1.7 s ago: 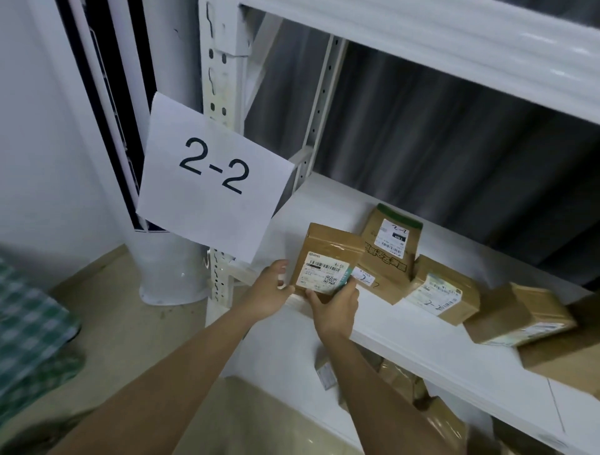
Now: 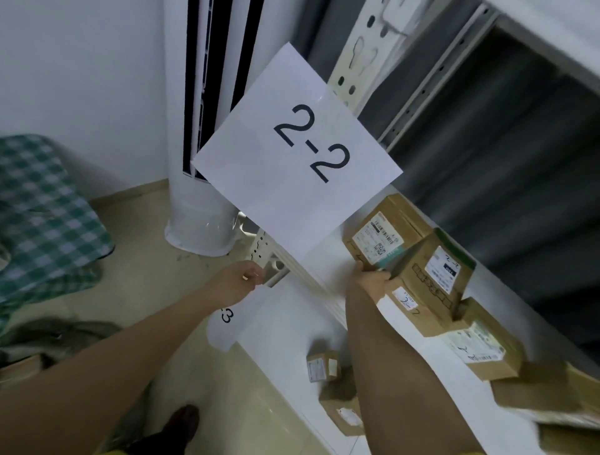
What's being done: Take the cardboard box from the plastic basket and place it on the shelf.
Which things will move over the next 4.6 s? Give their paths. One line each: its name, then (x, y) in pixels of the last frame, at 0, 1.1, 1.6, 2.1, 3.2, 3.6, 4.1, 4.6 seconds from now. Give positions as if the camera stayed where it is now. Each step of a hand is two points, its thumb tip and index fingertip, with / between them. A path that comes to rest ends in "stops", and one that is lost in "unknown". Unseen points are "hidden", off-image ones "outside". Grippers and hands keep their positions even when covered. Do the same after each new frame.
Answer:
cardboard box with white and teal label: (384, 235) (373, 251) stops
left hand: (252, 279)/(261, 278) outside unknown
right hand: (364, 262)/(381, 274) outside outside outside outside outside outside outside

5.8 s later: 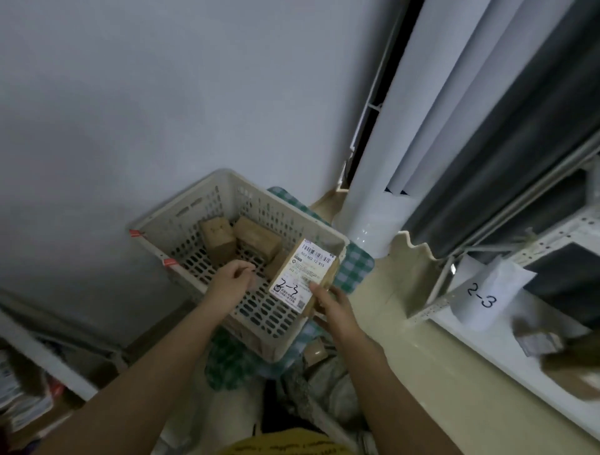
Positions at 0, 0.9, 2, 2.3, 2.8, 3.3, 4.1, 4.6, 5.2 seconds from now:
small labeled cardboard box with red stripe: (304, 276) outside outside outside outside (526, 359) (513, 331) stops
left hand: (248, 267)/(256, 267) outside outside outside outside/(593, 408) (509, 371)/(505, 366) (496, 357)/(497, 356) (505, 365)/(504, 363) (588, 451)/(575, 444)
right hand: (308, 283)/(318, 285) outside outside outside outside (525, 370)/(529, 359) (505, 340)/(513, 340) (519, 363)/(516, 362) outside/(591, 440)

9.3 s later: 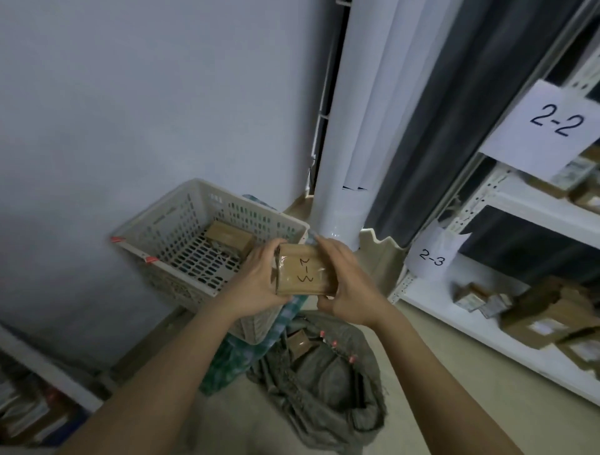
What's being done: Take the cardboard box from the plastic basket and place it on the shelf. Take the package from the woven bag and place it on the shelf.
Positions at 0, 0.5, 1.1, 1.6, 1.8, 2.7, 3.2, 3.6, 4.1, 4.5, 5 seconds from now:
brown taped cardboard box with handwritten 2-3: (306, 269) (371, 280) (488, 371) (579, 400) (593, 390) (509, 318) (456, 314) (446, 303) (442, 293) (451, 285) (451, 288)
left hand: (297, 298)/(286, 236) (390, 322)/(350, 262) (495, 411)/(492, 340) outside/(594, 384) outside (507, 305)/(498, 304) (458, 319)/(453, 315) (447, 323)/(444, 317) (445, 315)/(443, 310) (437, 314)/(434, 309) (416, 334)/(416, 333)
right hand: (315, 302)/(313, 236) (418, 298)/(422, 267) (557, 363)/(510, 365) outside outside (520, 299)/(518, 295) (460, 310)/(462, 298) (445, 309)/(457, 297) (443, 300)/(450, 288) (444, 287)/(456, 277) (431, 327)/(424, 326)

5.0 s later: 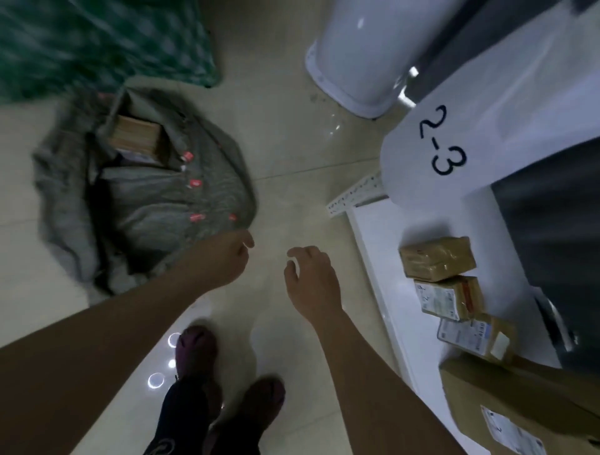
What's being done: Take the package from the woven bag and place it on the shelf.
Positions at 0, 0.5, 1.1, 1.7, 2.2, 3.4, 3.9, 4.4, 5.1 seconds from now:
cardboard package with white label marked 2-1: (139, 142) (139, 142) (139, 142) (123, 151) (97, 157) (93, 169) (79, 163) (107, 161) (87, 52)
left hand: (246, 245)/(254, 245) outside/(17, 205) (68, 159)/(78, 154) (71, 141)/(76, 138) (75, 157)/(92, 150) (42, 174)/(74, 146) (51, 157)/(73, 153) (88, 161)/(106, 154) (29, 15)/(38, 7)
right hand: (291, 260)/(288, 250) (79, 208)/(83, 217) (114, 170)/(123, 149) (125, 168)/(128, 133) (96, 177)/(120, 150) (81, 178)/(121, 147) (73, 180)/(116, 142) (96, 150)/(109, 134) (60, 45)/(126, 46)

